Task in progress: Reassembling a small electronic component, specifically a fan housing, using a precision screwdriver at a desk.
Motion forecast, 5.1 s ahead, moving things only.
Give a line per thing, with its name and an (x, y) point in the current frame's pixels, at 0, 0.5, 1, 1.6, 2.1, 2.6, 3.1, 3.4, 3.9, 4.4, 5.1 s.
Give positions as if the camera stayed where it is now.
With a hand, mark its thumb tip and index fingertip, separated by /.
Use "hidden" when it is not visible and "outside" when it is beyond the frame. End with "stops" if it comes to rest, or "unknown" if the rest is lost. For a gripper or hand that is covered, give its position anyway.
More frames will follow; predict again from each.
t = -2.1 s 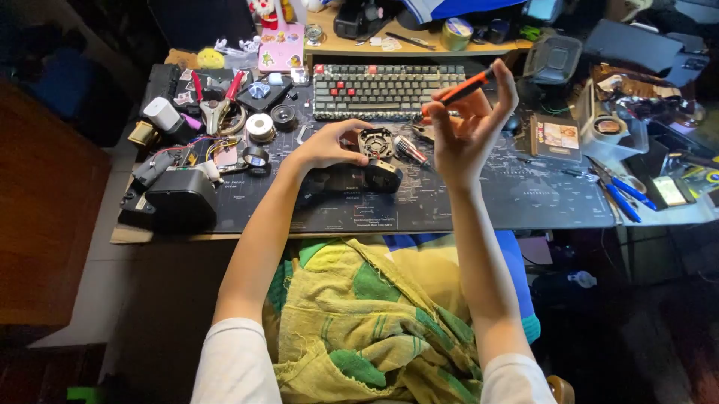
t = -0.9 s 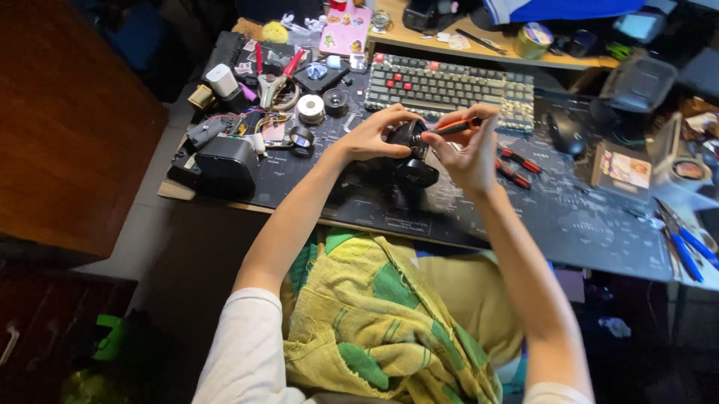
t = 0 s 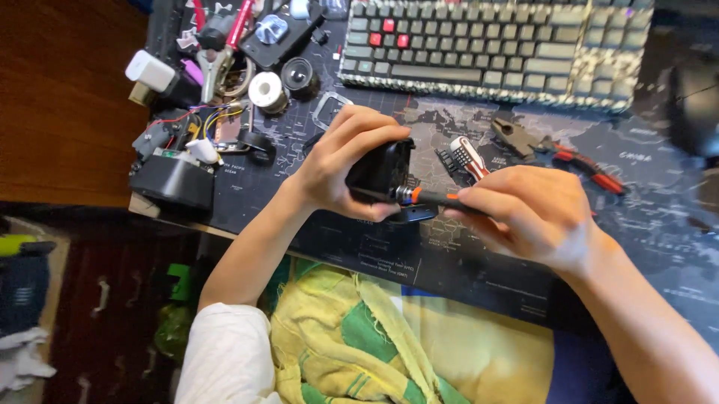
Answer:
orange and black precision screwdriver: (440, 199) (443, 207) (442, 206) (445, 205) (447, 200) (444, 190) (421, 213) (418, 199) (429, 174) (419, 138) (471, 137)
black fan housing: (380, 171) (382, 170) (381, 174) (379, 178) (369, 181) (365, 169) (367, 166) (363, 158) (369, 152) (361, 135) (401, 118)
left hand: (401, 205)/(402, 133) (405, 201)/(394, 143) (408, 202)/(396, 144) (408, 203)/(398, 147) (403, 200)/(400, 147) (397, 186)/(389, 138) (393, 190)/(384, 140) (390, 186)/(378, 134) (398, 179)/(387, 123) (387, 156)/(378, 100) (429, 144)/(430, 81)
right hand: (452, 215)/(464, 195) (448, 221)/(461, 199) (454, 218)/(461, 200) (449, 217)/(462, 198) (457, 203)/(450, 194) (441, 195)/(438, 186) (420, 212)/(424, 203) (418, 203)/(418, 191) (435, 184)/(446, 159) (432, 137)/(431, 120) (483, 147)/(482, 135)

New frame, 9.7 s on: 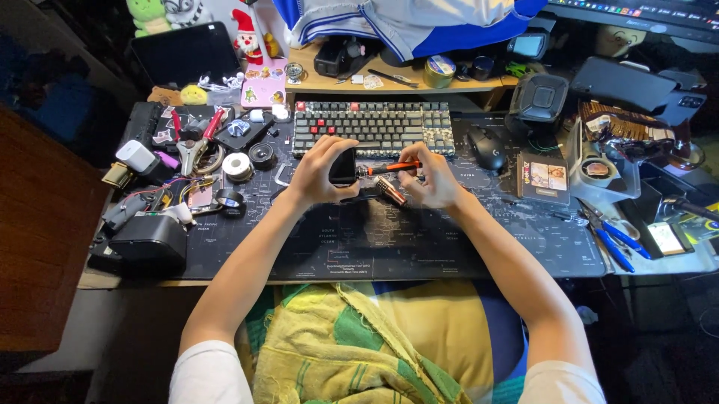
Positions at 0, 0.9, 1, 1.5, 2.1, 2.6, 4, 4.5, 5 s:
orange and black precision screwdriver: (392, 167) (392, 167) (392, 167) (391, 165) (391, 168) (391, 170) (375, 154) (346, 124) (323, 101)
black fan housing: (343, 166) (345, 166) (345, 167) (344, 161) (343, 166) (343, 168) (334, 157) (325, 146) (316, 135)
left hand: (360, 181)/(359, 144) (361, 181)/(361, 144) (361, 182)/(361, 145) (358, 175)/(358, 140) (360, 180)/(358, 143) (361, 181)/(360, 143) (349, 169)/(346, 139) (350, 147)/(351, 127) (323, 139)/(322, 115)
right hand: (398, 171)/(398, 160) (400, 173)/(399, 158) (401, 175)/(399, 159) (398, 172)/(395, 160) (401, 175)/(398, 163) (402, 173)/(399, 164) (375, 141)/(385, 141) unknown

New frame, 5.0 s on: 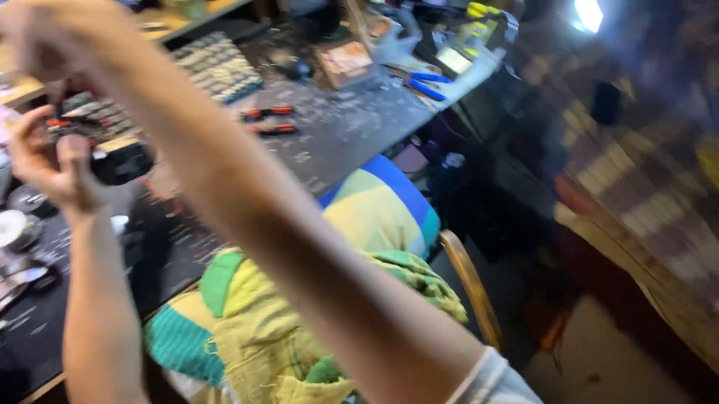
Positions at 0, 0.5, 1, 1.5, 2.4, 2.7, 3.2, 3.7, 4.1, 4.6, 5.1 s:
orange and black precision screwdriver: (56, 95) (26, 70) (123, 103) (159, 115) (169, 119) stops
black fan housing: (62, 137) (54, 135) (88, 146) (108, 143) (105, 149) stops
left hand: (72, 137)/(51, 110) (57, 140)/(30, 117) (116, 148)/(82, 119) (151, 151)/(103, 112) (154, 152)/(92, 114) (153, 151)/(90, 114) (152, 152)/(85, 114) (155, 153)/(91, 114) (154, 154)/(92, 114) (155, 156)/(94, 116) (150, 152)/(91, 116)
right hand: (46, 70)/(52, 57) (22, 81)/outside (116, 106)/(114, 83) (167, 119)/(163, 101) (180, 120)/(170, 106) (174, 118)/(167, 105) (174, 118)/(165, 107) (179, 123)/(166, 108) stops

